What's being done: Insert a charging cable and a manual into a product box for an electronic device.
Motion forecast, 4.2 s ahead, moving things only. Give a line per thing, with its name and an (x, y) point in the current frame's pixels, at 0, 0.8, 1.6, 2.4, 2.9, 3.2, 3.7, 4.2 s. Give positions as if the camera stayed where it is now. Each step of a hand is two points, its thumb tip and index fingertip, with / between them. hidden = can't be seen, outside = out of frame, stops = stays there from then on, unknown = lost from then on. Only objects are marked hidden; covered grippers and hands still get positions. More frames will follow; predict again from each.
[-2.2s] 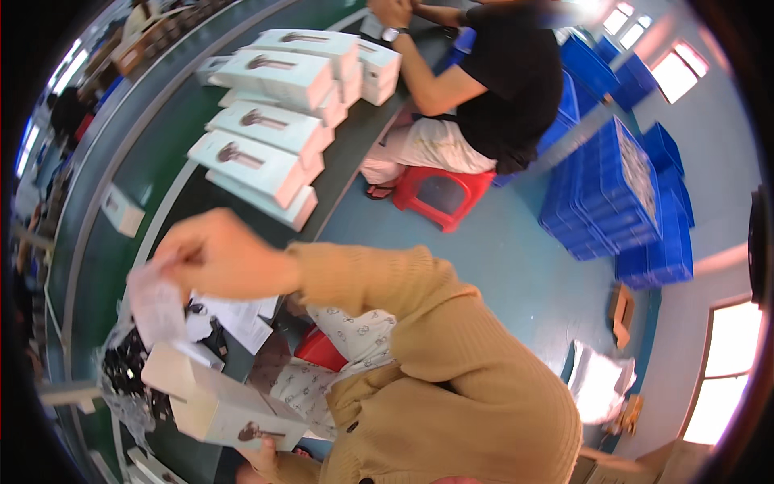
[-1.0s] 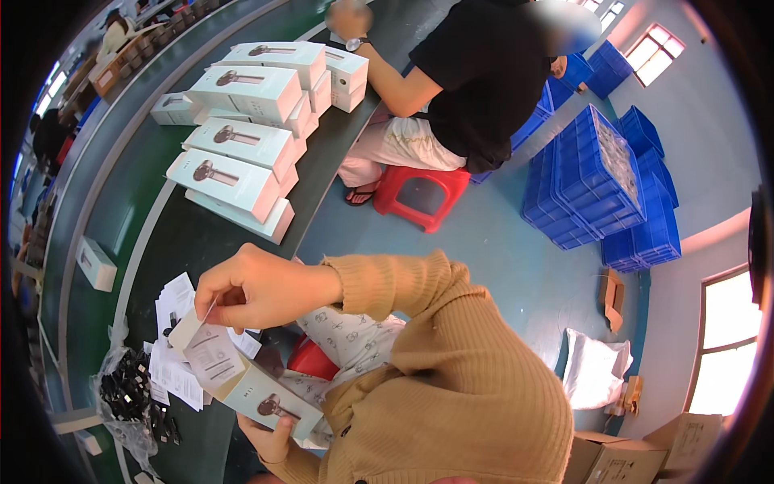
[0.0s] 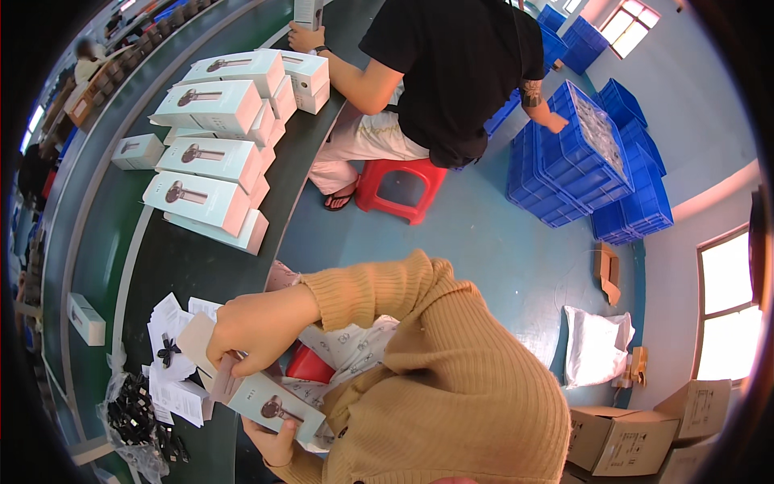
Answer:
pale blue product box: (260, 397) (262, 398) (307, 386) (281, 417) (275, 452) (281, 411) (202, 316) (214, 136)
black coiled charging cable: hidden hidden hidden (178, 458) (167, 463) (226, 453) hidden hidden
left hand: (289, 422)/(253, 390) (294, 423)/(255, 390) (323, 435)/(281, 401) (310, 462)/(259, 448) (304, 465)/(274, 457) (312, 446)/(269, 424) (194, 349)/(180, 316) (174, 331)/(157, 287)
right hand: (239, 374)/(230, 367) (241, 374)/(239, 374) (270, 391)/(275, 403) (167, 411)/(152, 413) (176, 446)/(173, 439) (234, 429)/(227, 425) (252, 369)/(204, 304) (229, 169)/(214, 142)

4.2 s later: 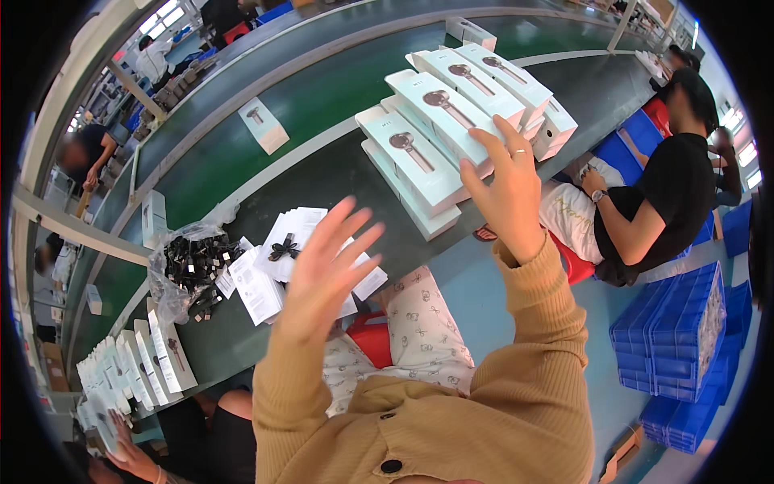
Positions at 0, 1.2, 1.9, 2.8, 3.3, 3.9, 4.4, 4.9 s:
pale blue product box: (453, 115) (454, 96) stops
pale blue product box: (172, 348) (160, 343) (255, 386) (319, 397) (309, 392) (292, 397) (315, 361) (329, 297)
white paper manual: (359, 269) (359, 269) (331, 291) (287, 430) (236, 447) hidden hidden hidden
black coiled charging cable: hidden hidden hidden hidden hidden (215, 261) (286, 400) hidden
left hand: (341, 262)/(335, 204) (178, 359)/(148, 350) (281, 409)/(248, 387) (343, 432)/(296, 386) (337, 425)/(297, 386) (317, 420)/(273, 390) (343, 402)/(285, 352) (357, 356)/(340, 294)
right hand: (471, 164)/(477, 133) (339, 309)/(332, 276) (326, 290)/(327, 283) (305, 382)/(290, 390) (277, 399)/(254, 393) (223, 275)/(219, 266) (310, 392)/(283, 386) (362, 369)/(348, 332)

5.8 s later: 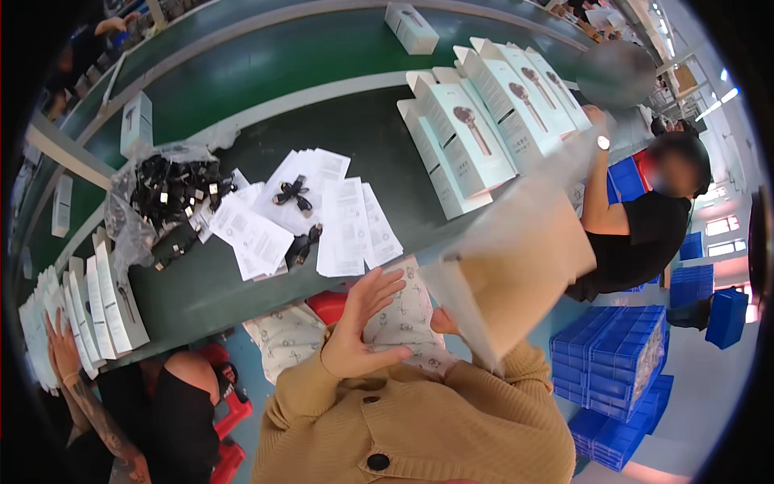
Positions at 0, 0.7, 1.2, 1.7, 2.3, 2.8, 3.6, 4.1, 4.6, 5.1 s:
pale blue product box: (514, 260) (476, 104) (493, 108) stops
pale blue product box: (121, 296) (121, 296) (121, 296) (116, 288) (247, 317) (333, 309) (275, 338) (293, 339) (350, 267) (430, 165)
white paper manual: (379, 226) (379, 226) (379, 226) (379, 226) (360, 217) (375, 254) hidden hidden hidden hidden
black coiled charging cable: hidden hidden hidden hidden hidden (173, 261) (188, 243) (219, 374) hidden hidden
left hand: (405, 353)/(375, 266) (328, 342)/(308, 290) (115, 340)/(90, 339) (132, 315)/(102, 303) (287, 374)/(246, 322) (340, 380)/(303, 311) (305, 391)/(260, 341) (307, 376)/(265, 336) (372, 361)/(328, 269) (205, 336)/(173, 312)
right hand: (448, 315)/(469, 268) (491, 146)/(494, 104) (398, 221)/(391, 197) (428, 180)/(436, 154) (379, 245)/(374, 233) (414, 241)/(406, 226) (206, 233)/(206, 223) (297, 348)/(274, 343) (374, 362)/(374, 295) (448, 198)/(449, 166)

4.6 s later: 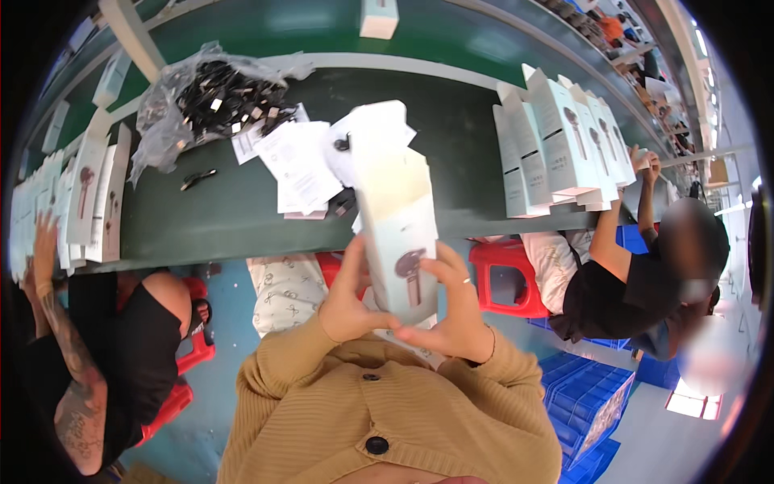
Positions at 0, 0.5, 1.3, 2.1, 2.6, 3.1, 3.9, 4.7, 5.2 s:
pale blue product box: (399, 230) (487, 164) (496, 165) stops
pale blue product box: (87, 184) (87, 184) (85, 221) (343, 231) (373, 268) (308, 279) (354, 262) (341, 269) (439, 308)
white paper manual: hidden (420, 203) (409, 202) (484, 180) (415, 244) hidden hidden hidden (428, 313)
black coiled charging cable: hidden hidden hidden hidden hidden (294, 103) (620, 327) (540, 335) (556, 341)
left hand: (393, 328)/(368, 227) (219, 258)/(191, 223) (100, 272)/(98, 267) (347, 315)/(315, 250) (366, 335)/(349, 268) (333, 340)/(313, 284) (359, 331)/(360, 287) (433, 328)/(478, 287) (442, 324)/(450, 286)
right hand: (393, 331)/(419, 262) (493, 199)/(504, 170) (333, 198)/(321, 192) (538, 184)/(540, 169) (413, 261)/(403, 237) (294, 110)/(307, 103) (622, 341)/(605, 315) (541, 352)/(545, 317) (554, 351)/(558, 322)

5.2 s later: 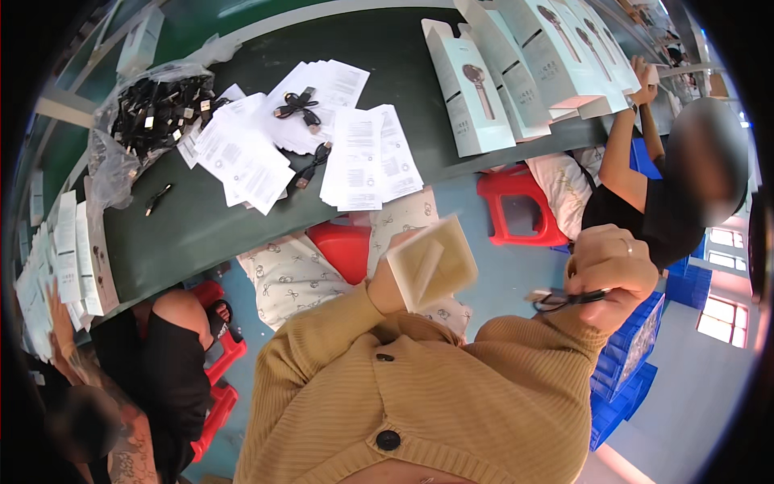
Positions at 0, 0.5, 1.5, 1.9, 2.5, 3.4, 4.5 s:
pale blue product box: (432, 263) (421, 241) (400, 230) (393, 182) (413, 80) stops
pale blue product box: (97, 257) (97, 257) (97, 257) (97, 257) (97, 257) (102, 294) (137, 317)
white paper manual: hidden hidden hidden hidden (403, 131) (403, 131) (325, 168)
black coiled charging cable: (566, 299) (448, 264) (431, 247) hidden hidden hidden hidden
left hand: (440, 280)/(437, 236) (424, 294)/(414, 250) (421, 290)/(410, 245) (417, 279)/(402, 211) (287, 310)/(262, 232) (103, 258)/(73, 257) (158, 334)/(109, 318)
right hand: (565, 314)/(565, 273) (472, 274)/(481, 259) (472, 290)/(452, 238) (413, 281)/(424, 233) (416, 143)/(426, 111) (362, 215)/(351, 180) (376, 176)/(374, 169)

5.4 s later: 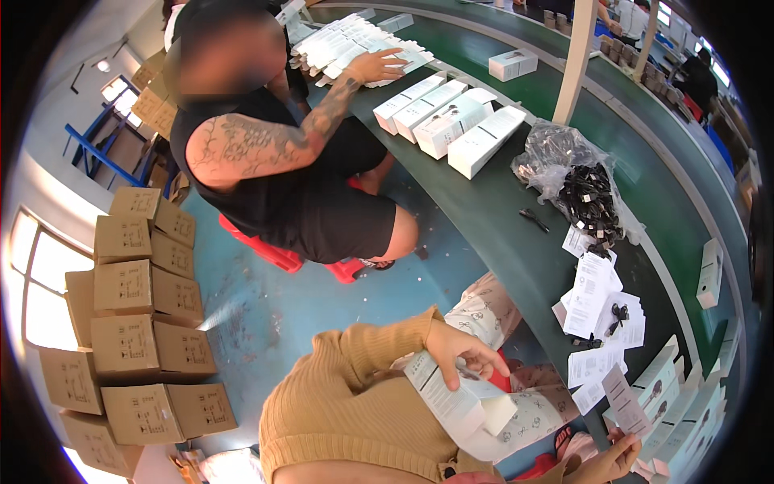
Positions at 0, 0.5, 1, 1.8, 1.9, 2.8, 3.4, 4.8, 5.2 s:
pale blue product box: (457, 397) (455, 399) (532, 381) (527, 372) (521, 360) (511, 347) (552, 369) (661, 410) (661, 410)
pale blue product box: (486, 140) (486, 140) (486, 140) (486, 140) (486, 140) (486, 140) (486, 140) (487, 155) (534, 282)
white paper manual: (625, 402) (620, 408) (620, 409) (566, 370) (556, 357) hidden hidden hidden hidden
left hand: (449, 393)/(508, 374) (466, 391)/(476, 396) (492, 404)/(531, 361) (498, 396)/(532, 347) (495, 388)/(529, 336) (481, 391)/(522, 347) (516, 414)/(548, 367) (466, 175)/(453, 146) (490, 323)/(511, 263)
right hand: (636, 432)/(623, 435) (630, 435)/(624, 438) (630, 441)/(636, 440) (620, 354)/(633, 343) (614, 320)/(624, 309) (543, 409)/(557, 404) (550, 432)/(572, 418) (573, 385)/(582, 379) (577, 386)/(581, 384)

